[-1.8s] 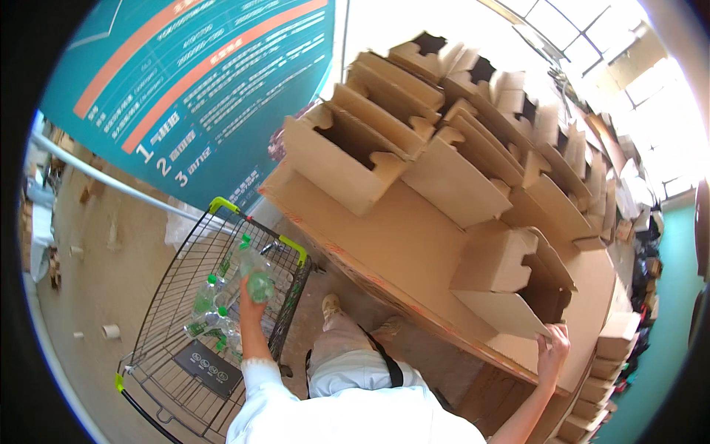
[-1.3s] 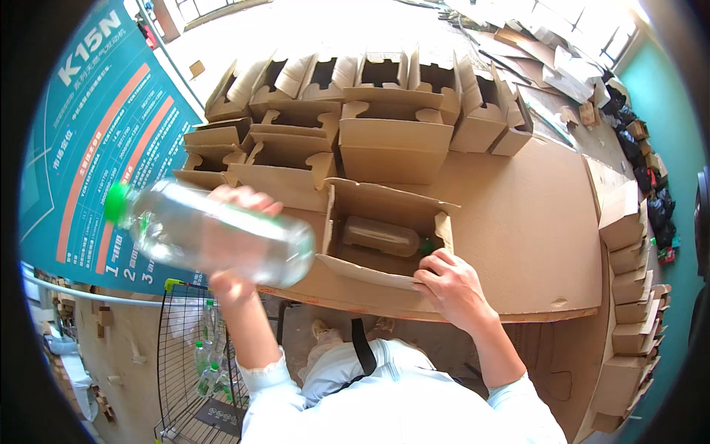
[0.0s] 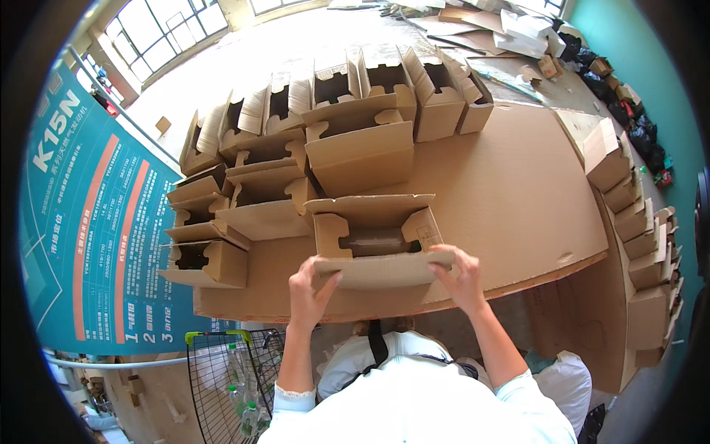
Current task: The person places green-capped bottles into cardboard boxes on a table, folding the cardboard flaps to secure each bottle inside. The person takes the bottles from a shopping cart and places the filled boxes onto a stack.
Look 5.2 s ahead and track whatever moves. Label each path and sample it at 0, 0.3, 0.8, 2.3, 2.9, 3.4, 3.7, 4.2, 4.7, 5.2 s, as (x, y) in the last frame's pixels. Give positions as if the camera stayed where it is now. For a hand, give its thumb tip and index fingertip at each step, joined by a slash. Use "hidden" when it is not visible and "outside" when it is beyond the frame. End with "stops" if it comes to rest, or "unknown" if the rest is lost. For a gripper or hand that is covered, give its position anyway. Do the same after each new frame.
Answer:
brown cardboard box: (375, 242) (373, 244) (366, 249) (448, 154) (461, 146) stops
brown cardboard box: (606, 155) (606, 155) (606, 155) (606, 155) (605, 160) (601, 150) (582, 170) (405, 255) (387, 234) (414, 229)
left hand: (344, 282)/(330, 256) (351, 257)/(324, 215) (343, 262)/(337, 238) (424, 201)/(403, 186) (448, 251)/(444, 230) (452, 250)/(445, 231) (455, 253)/(452, 233) (273, 356)/(268, 345) (262, 389)/(254, 383) (260, 387)/(257, 386)
right hand: (429, 270)/(436, 240) (406, 234)/(409, 186) (421, 276)/(392, 214) (477, 161)/(454, 124) (600, 143)/(618, 133) (596, 161)/(600, 160) (599, 207)/(602, 202) (450, 298)/(448, 291) (427, 265)/(423, 250) (458, 254)/(444, 228)

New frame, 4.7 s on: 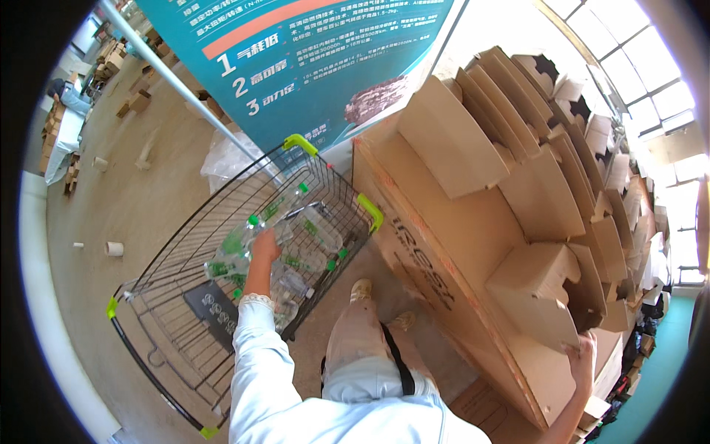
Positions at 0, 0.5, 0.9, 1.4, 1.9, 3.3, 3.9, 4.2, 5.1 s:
brown cardboard box: (546, 294) (545, 301) (543, 295) (555, 306) (561, 309) (546, 300) (563, 290) (574, 302) (577, 307)
clear green-capped bottle: (277, 208) (277, 208) (286, 221) (578, 238) (516, 281) hidden hidden hidden hidden
clear green-capped bottle: (322, 233) (322, 233) (322, 233) hidden hidden (320, 243) (288, 177) (641, 266) (566, 298)
left hand: (273, 246)/(270, 231) (266, 237)/(264, 232) (286, 249)/(268, 230) (599, 327)/(618, 220) (511, 291)/(520, 274) (322, 228)/(306, 237) (269, 175)/(282, 146) (623, 306)/(631, 243) (561, 291)/(568, 273)
right hand: (562, 350)/(570, 341) (569, 359)/(580, 341) (557, 354)/(569, 338) (540, 347)/(550, 337) (545, 352)/(547, 351) (576, 357)/(578, 353) (558, 344)/(564, 343) (554, 341)/(561, 341) (559, 344)/(592, 335)

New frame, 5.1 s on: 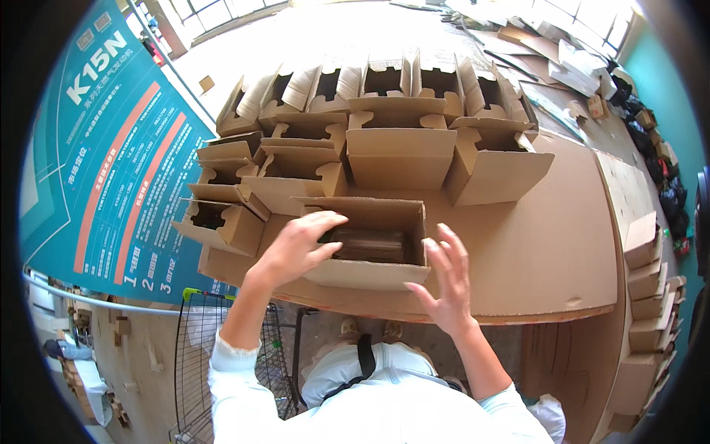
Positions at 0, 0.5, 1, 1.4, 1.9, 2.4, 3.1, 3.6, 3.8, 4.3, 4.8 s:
brown cardboard box: (364, 244) (359, 245) (352, 245) (371, 245) (538, 263) (553, 156) (539, 124) stops
brown cardboard box: (641, 241) (641, 241) (641, 241) (641, 241) (641, 241) (641, 241) (641, 241) (642, 235) (640, 234) (538, 231) (382, 242)
left hand: (338, 249)/(341, 225) (322, 248)/(305, 193) (318, 274)/(310, 235) (345, 282)/(341, 258) (504, 261)/(500, 222) (508, 265)/(519, 242) (472, 295)/(479, 273) (468, 292)/(477, 272) (470, 292)/(480, 272) (471, 293)/(478, 278) (235, 348)/(239, 343)
right hand: (408, 282)/(423, 245) (406, 259)/(424, 214) (399, 286)/(377, 215) (416, 291)/(404, 223) (532, 300)/(569, 266) (541, 169)/(566, 156) (628, 192)/(638, 186) (635, 238)/(635, 240) (638, 237)/(637, 237) (574, 252)/(570, 253) (430, 255)/(433, 253)

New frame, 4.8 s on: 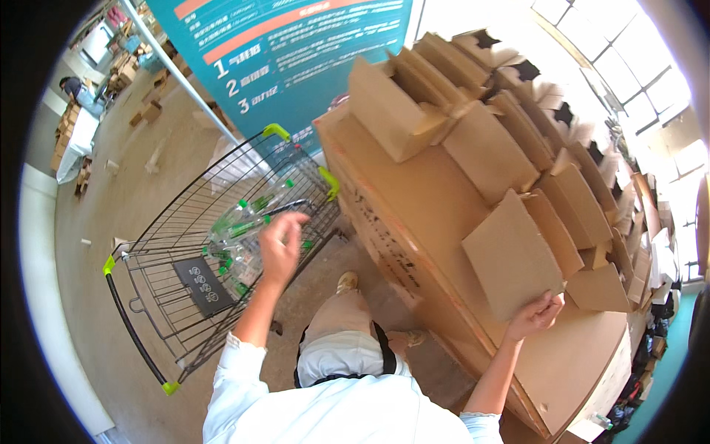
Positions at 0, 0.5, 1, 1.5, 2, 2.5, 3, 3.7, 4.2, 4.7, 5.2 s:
brown cardboard box: (521, 255) (510, 278) (504, 279) (514, 275) (513, 275) (516, 280) (511, 272) (502, 272) (547, 238) (548, 233) (550, 239)
clear green-capped bottle: hidden (292, 255) (276, 234) (329, 110) (491, 274) (507, 290) hidden hidden hidden hidden hidden
left hand: (301, 228)/(307, 225) (286, 248)/(289, 241) (278, 247)/(270, 223) (319, 137)/(322, 75) (471, 277)/(487, 254) (505, 272)/(514, 254) (480, 266)/(495, 226) (483, 241)/(490, 229) (514, 249)/(533, 225) (502, 242)/(532, 216) (486, 301)/(510, 294)
right hand: (548, 296)/(547, 296) (521, 335)/(523, 312) (513, 338)/(515, 323) (515, 330)/(517, 324) (506, 330)/(508, 318) (512, 322)/(519, 311) (515, 300)/(544, 288) (496, 304)/(513, 264) (543, 266)/(555, 239) (535, 262)/(552, 239) (511, 398)/(536, 388)

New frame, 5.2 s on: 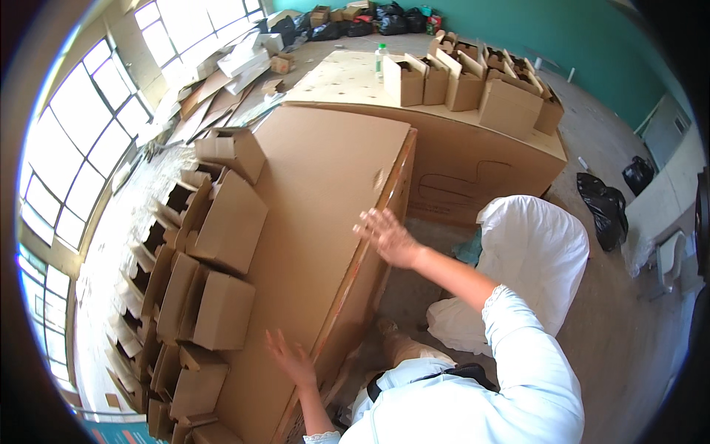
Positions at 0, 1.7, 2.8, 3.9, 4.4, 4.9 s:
brown cardboard box: (404, 81) (277, 256) (262, 378) (245, 389) stops
clear green-capped bottle: hidden hidden outside (250, 374) (285, 368) (258, 387)
left hand: (296, 344)/(278, 329) (350, 297)/(340, 286) outside (266, 393)/(236, 378) (288, 390)/(268, 373) (279, 421)/(255, 414)
right hand: (380, 242)/(356, 226) (311, 224)/(300, 227) (280, 363)/(272, 366) (288, 367)/(285, 366) (288, 370)/(282, 370) (300, 371)/(267, 363)

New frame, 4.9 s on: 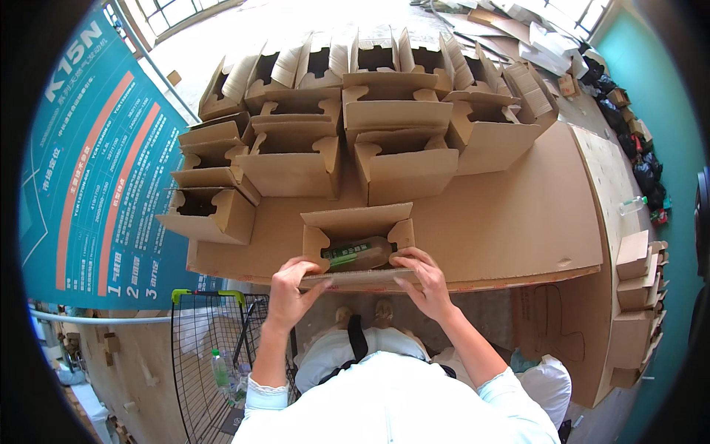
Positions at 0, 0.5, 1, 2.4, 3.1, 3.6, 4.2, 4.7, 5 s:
brown cardboard box: (358, 246) (354, 251) (367, 252) (532, 147) stops
brown cardboard box: (633, 255) (633, 255) (633, 255) (633, 255) (631, 248) (498, 224) (381, 232) (394, 230) (387, 240)
clear green-capped bottle: (240, 327) (240, 327) (240, 327) (240, 327) (240, 327) (240, 327) (240, 327) (275, 339) (221, 350)
left hand: (330, 294)/(318, 263) (335, 265)/(304, 224) (342, 282)/(334, 256) (493, 255)/(492, 235) (487, 255)/(488, 234) (426, 281)/(430, 261) (249, 371)/(238, 368) (277, 350)/(262, 342) (230, 348)/(213, 347)
right hand: (396, 287)/(398, 256) (386, 264)/(381, 212) (406, 277)/(382, 233) (599, 186)/(612, 171) (630, 259)/(634, 257) (531, 257)/(530, 250) (434, 254)/(431, 247) (441, 256)/(438, 249) (437, 268)/(432, 260)

